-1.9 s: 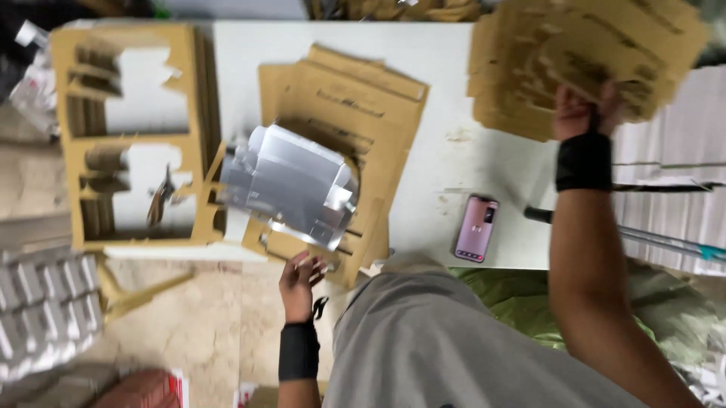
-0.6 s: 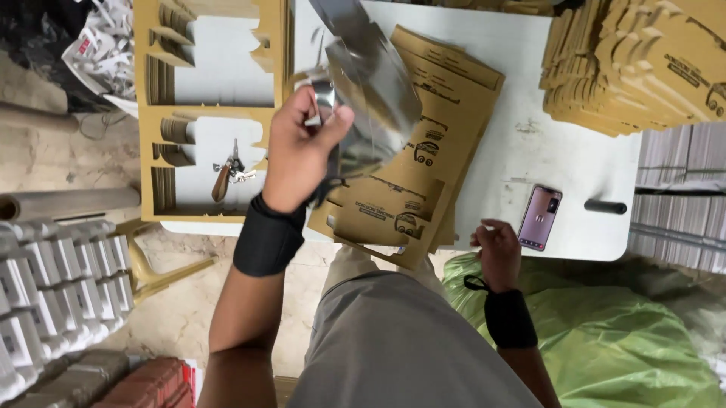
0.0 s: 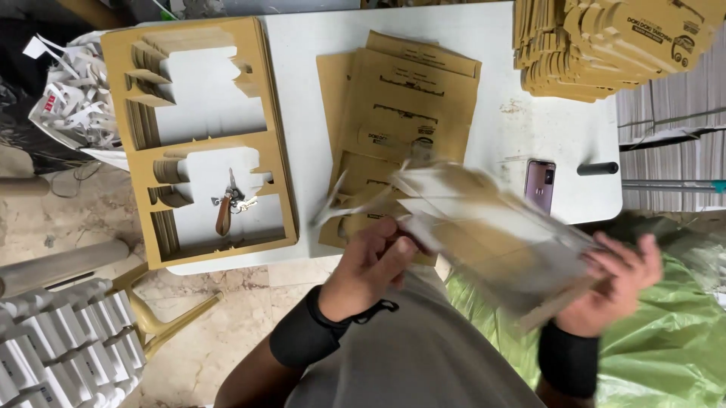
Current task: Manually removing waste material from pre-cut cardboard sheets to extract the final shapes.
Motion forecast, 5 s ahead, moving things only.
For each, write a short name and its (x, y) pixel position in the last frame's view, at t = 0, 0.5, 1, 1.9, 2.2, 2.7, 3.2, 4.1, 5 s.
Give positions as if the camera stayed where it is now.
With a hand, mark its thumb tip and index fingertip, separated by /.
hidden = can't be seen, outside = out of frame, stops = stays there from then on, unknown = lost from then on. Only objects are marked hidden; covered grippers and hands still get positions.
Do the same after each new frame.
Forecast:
printed die-cut cardboard sheets with silver backing: (488, 238) (512, 186) (413, 153) (410, 140) (394, 154) (391, 153) (393, 151) (388, 164) (446, 157)
left hand: (410, 241)/(423, 239) (364, 235)/(344, 219) (352, 244)/(339, 238) (372, 254)/(361, 265) (370, 251)/(355, 260) (365, 250)/(357, 257) (369, 242)/(359, 253) (368, 258)/(369, 263) (376, 140)/(369, 130)
right hand: (578, 260)/(590, 247) (681, 239)/(695, 240) (483, 87)/(489, 82) (494, 64)/(499, 62) (441, 75)/(447, 65) (439, 76)/(445, 65) (442, 72)/(439, 61) (425, 89)/(435, 82) (506, 196)/(508, 202)

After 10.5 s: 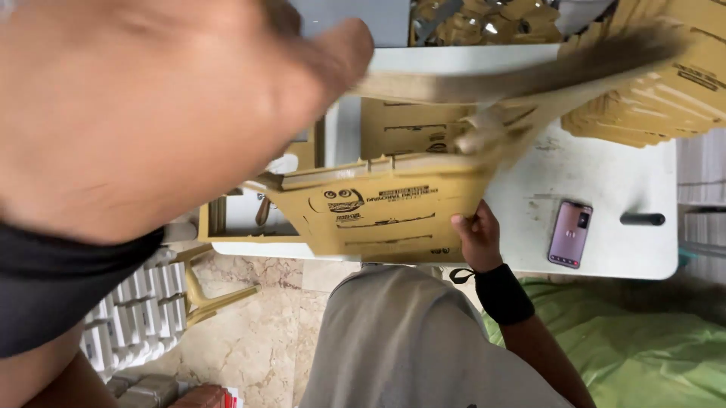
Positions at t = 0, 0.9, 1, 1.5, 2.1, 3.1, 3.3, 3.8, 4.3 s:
printed die-cut cardboard sheets with silver backing: (397, 181) (418, 181) (420, 181) (415, 181) stops
left hand: (205, 39)/(289, 60) (409, 108)/(417, 102) (420, 121)/(426, 83) (367, 263)/(348, 231) (369, 282)/(358, 256) (360, 262)/(357, 255) (357, 258)/(356, 257) (369, 242)/(365, 248) (364, 240)/(361, 241)
right hand: (455, 215)/(457, 203) (463, 241)/(465, 247) (462, 240)/(465, 245) (463, 239)/(469, 242) (464, 241)/(472, 242) (460, 232)/(475, 238) (458, 232)/(472, 239) (457, 230)/(474, 238) (398, 246)/(405, 254)

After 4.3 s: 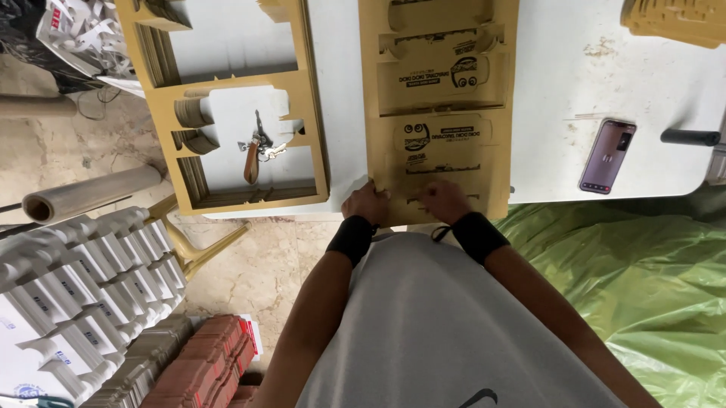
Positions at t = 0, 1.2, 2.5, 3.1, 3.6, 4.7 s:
left hand: (384, 191)/(377, 189) (385, 196)/(374, 201) (386, 216)/(395, 206) (397, 206)/(411, 205) (382, 213)/(386, 213) (372, 206)/(359, 195)
right hand: (423, 194)/(430, 201) (401, 194)/(409, 207) (421, 213)/(448, 227) (433, 209)/(451, 209) (428, 216)/(444, 218) (502, 202)/(496, 215)

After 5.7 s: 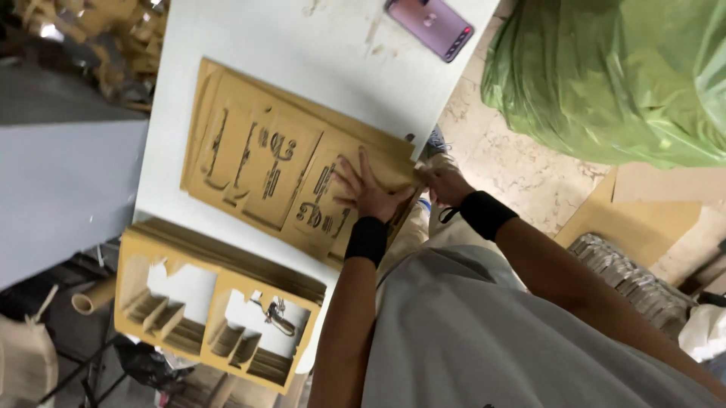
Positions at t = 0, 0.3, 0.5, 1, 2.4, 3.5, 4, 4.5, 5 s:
left hand: (413, 187)/(359, 147) (416, 185)/(357, 145) (418, 183)/(358, 141) (410, 183)/(357, 146) (409, 186)/(355, 150) (396, 186)/(361, 155) (398, 189)/(357, 150) (318, 235)/(299, 243) (286, 235)/(294, 234)
right hand: (422, 172)/(425, 190) (420, 170)/(423, 190) (421, 168)/(424, 191) (419, 174)/(420, 197) (419, 172)/(424, 195) (415, 188)/(418, 186) (429, 182)/(420, 179) (399, 180)/(406, 155) (388, 175)/(388, 159)

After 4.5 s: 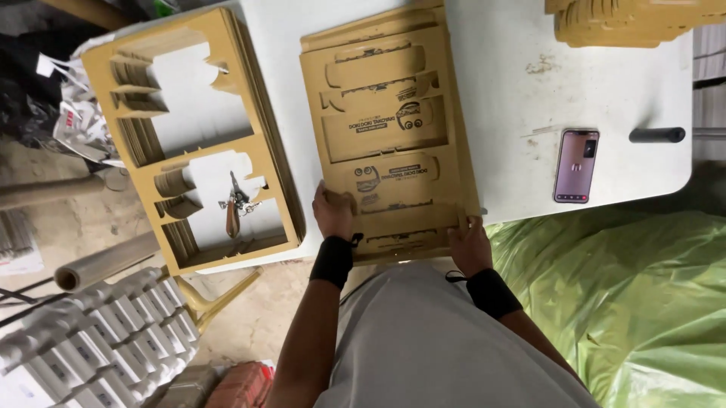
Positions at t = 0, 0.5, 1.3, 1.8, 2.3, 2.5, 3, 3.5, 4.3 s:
printed die-cut cardboard sheets with silver backing: (388, 147) (389, 154) (388, 144) (396, 151) (398, 152) (392, 147) (400, 148) (414, 142) (401, 142)
left hand: (349, 197)/(322, 183) (343, 176)/(337, 178) (345, 178)/(339, 191) (355, 197)/(349, 201) (340, 206)/(339, 199) (343, 202)/(340, 202) (343, 201)/(338, 204) (370, 217)/(355, 207) (354, 191)/(342, 194)
right hand: (449, 230)/(467, 220) (450, 220)/(460, 211) (353, 184)/(367, 196) (385, 215)/(389, 213) (361, 196)/(378, 212) (340, 199)/(363, 217) (356, 207)/(368, 214) (386, 209)/(389, 215) (370, 228)/(380, 231)

